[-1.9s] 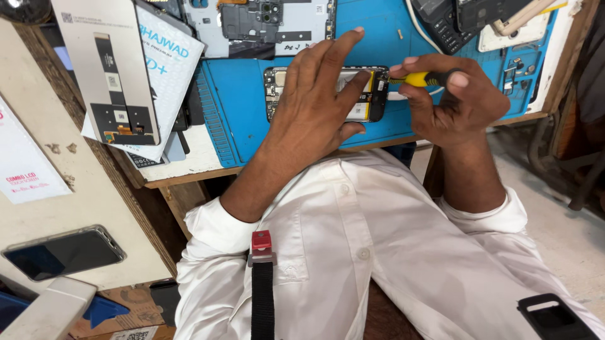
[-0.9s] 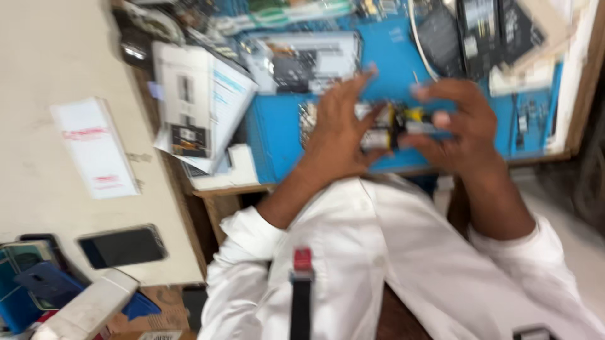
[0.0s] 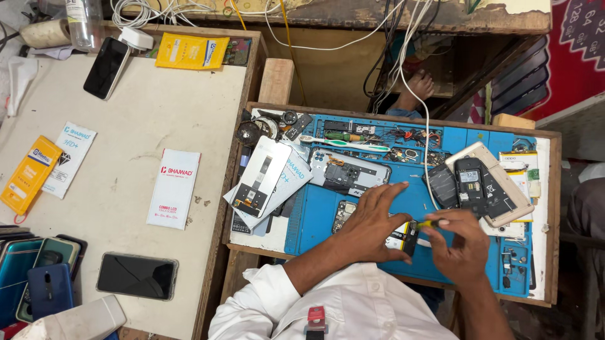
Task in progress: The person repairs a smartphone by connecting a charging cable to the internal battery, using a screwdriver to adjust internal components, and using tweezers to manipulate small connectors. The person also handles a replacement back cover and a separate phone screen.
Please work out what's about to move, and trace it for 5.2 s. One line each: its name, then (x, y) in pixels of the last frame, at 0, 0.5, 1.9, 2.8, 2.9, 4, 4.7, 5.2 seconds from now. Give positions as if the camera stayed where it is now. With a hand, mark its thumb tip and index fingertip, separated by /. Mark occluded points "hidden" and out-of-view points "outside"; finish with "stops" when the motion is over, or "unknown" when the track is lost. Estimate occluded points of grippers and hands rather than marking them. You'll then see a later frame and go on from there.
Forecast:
yellow and black screwdriver: (428, 224) (431, 227) (452, 226) (465, 254) (464, 255) (454, 255) (438, 246) (425, 239)
opened smartphone with exposed battery: (376, 228) (376, 229) (378, 224) (393, 235) (393, 235) (383, 233) (377, 232) (374, 229)
left hand: (405, 262)/(407, 221) (405, 262)/(409, 223) (412, 234)/(411, 226) (354, 192)/(348, 188) (354, 194)/(348, 187) (410, 267)/(419, 229) (404, 265)/(411, 231) (400, 261)/(406, 224)
right hand: (424, 230)/(442, 220) (422, 234)/(443, 224) (446, 228)/(477, 227) (458, 252)/(488, 250) (459, 252)/(488, 252) (442, 259)/(476, 257) (435, 248)/(457, 242) (417, 248)/(438, 238)

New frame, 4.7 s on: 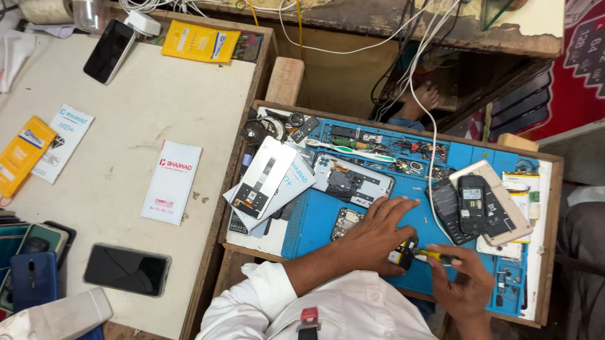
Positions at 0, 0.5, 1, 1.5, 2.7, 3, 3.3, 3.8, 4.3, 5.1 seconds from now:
yellow and black screwdriver: (436, 256) (422, 250) (424, 250) (436, 249) (460, 221) (448, 206) (452, 195) (436, 191) (437, 197) (437, 197)
opened smartphone with exposed battery: (374, 238) (371, 234) (372, 233) (376, 234) (382, 240) (382, 240) (382, 240) (382, 240) (388, 241) (391, 242)
small black speaker module: (407, 256) (407, 256) (407, 256) (407, 256) (407, 256) (407, 256) (407, 256) (407, 256) (425, 256) (436, 259)
left hand: (400, 274)/(410, 239) (396, 269)/(405, 232) (397, 267)/(407, 230) (407, 259)/(415, 239) (343, 176)/(337, 171) (344, 176)/(341, 170) (352, 179)/(348, 174) (381, 228)/(378, 207) (396, 275)/(407, 232) (402, 273)/(404, 233)
right hand: (433, 258)/(456, 255) (414, 257)/(437, 249) (415, 258)/(441, 251) (436, 253)/(457, 245) (449, 224)/(471, 204) (438, 214)/(444, 183) (439, 209)/(445, 185) (434, 217)/(431, 211) (439, 249)/(431, 242) (449, 267)/(449, 259)

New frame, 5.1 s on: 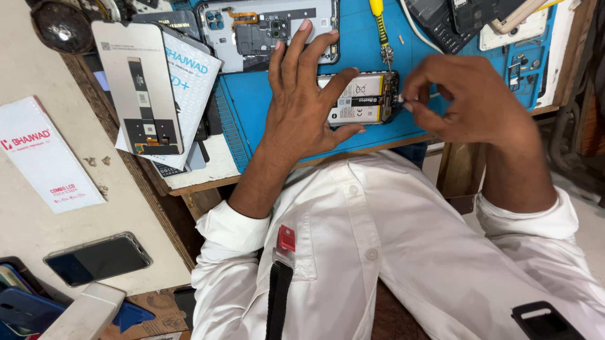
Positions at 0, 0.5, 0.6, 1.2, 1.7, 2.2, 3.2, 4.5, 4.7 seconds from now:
opened smartphone with exposed battery: (340, 99) (342, 99) (342, 99) (321, 102) (321, 106) (322, 105) (339, 98) stops
replacement phone screen with flex cable: (139, 88) (139, 88) (139, 88) (139, 88) (139, 88) (139, 88) (158, 92) (353, 29) (380, 34)
small black speaker module: (401, 100) (433, 117) (434, 117) hidden hidden hidden (429, 114) stops
white charging cable: (418, 33) (418, 33) (418, 33) (389, 26) (391, 28) (380, 40) (354, 45) (395, 15) (395, 15)
left hand: (365, 131)/(353, 79) (341, 131)/(318, 69) (324, 131)/(295, 75) (366, 136)/(370, 106) (364, 138)/(367, 114) (361, 144)/(365, 122) (126, 99)/(97, 94) (326, 52)/(299, 20) (351, 66)/(326, 32)
right hand: (419, 101)/(418, 93) (446, 102)/(444, 95) (436, 97)/(438, 89) (383, 107)/(383, 96) (381, 111)/(382, 100) (380, 113)/(381, 106) (362, 94)/(371, 83) (376, 111)/(403, 36) (382, 119)/(456, 1)

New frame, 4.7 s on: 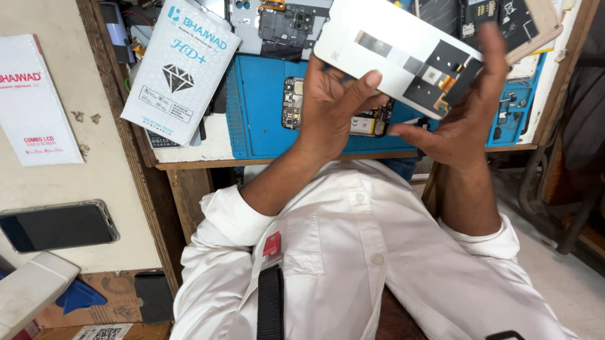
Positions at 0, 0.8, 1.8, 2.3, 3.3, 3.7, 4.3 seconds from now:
replacement phone screen with flex cable: (399, 55) (501, 71) (437, 105) (439, 105) (444, 104) (448, 104) (459, 115)
left hand: (374, 75)/(353, 40) (319, 127)/(312, 77) (376, 105)/(392, 82) (381, 103)/(406, 84) (404, 112)/(416, 101) (407, 108)/(424, 94) (400, 78)/(442, 69)
right hand: (392, 133)/(484, 37) (464, 101)/(554, 43) (410, 148)/(463, 74) (410, 152)/(466, 75) (411, 154)/(471, 72) (413, 156)/(478, 71) (409, 162)/(473, 73)

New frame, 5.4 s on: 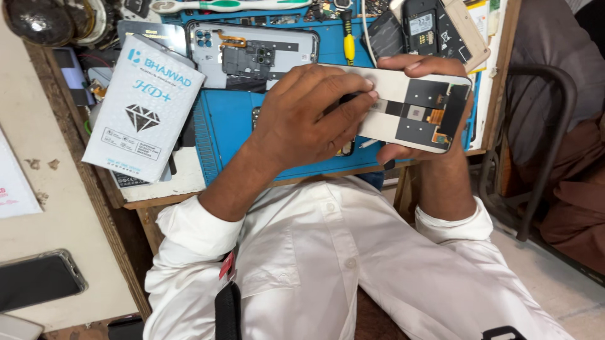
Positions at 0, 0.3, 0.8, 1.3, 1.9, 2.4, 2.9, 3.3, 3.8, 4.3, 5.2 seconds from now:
replacement phone screen with flex cable: (395, 108) (397, 100) (392, 96) (404, 101) (336, 134) (342, 129) (355, 137) (355, 133) (354, 132) (372, 131) (359, 133)
left hand: (363, 113)/(373, 96) (358, 108)/(373, 94) (371, 116)/(386, 105) (357, 116)/(370, 106) (276, 140)/(276, 122) (278, 142)/(280, 128) (284, 144)/(292, 127) (285, 143)/(290, 124) (284, 142)/(287, 121) (287, 143)/(289, 123) (272, 134)/(264, 133)
right hand: (380, 158)/(415, 70) (395, 149)/(419, 62) (396, 148)/(420, 59) (378, 152)/(434, 62) (330, 161)/(327, 95) (340, 158)/(346, 96) (355, 167)/(356, 104) (354, 168)/(357, 102) (352, 169)/(359, 101) (311, 147)/(311, 124) (306, 142)/(308, 131)

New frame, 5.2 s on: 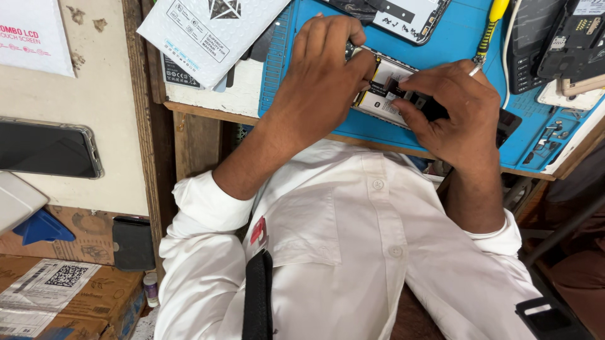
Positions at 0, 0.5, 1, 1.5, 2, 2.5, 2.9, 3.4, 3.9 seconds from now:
opened smartphone with exposed battery: (389, 89) (387, 90) (386, 92) (386, 93) (384, 90) (373, 84) stops
replacement phone screen with flex cable: (468, 113) (473, 115) (474, 116) (474, 115) (471, 112) (451, 104) (446, 102) stops
left hand: (365, 78)/(358, 73) (365, 72)/(360, 74) (356, 82)/(354, 82) (363, 81)/(358, 80) (359, 109)/(358, 108) (359, 139)/(359, 130) stops
right hand: (396, 102)/(409, 89) (391, 101)/(408, 89) (389, 103)/(408, 89) (388, 101)/(407, 88) (389, 97)/(405, 83) (374, 95)/(363, 83) (371, 94)/(355, 80) stops

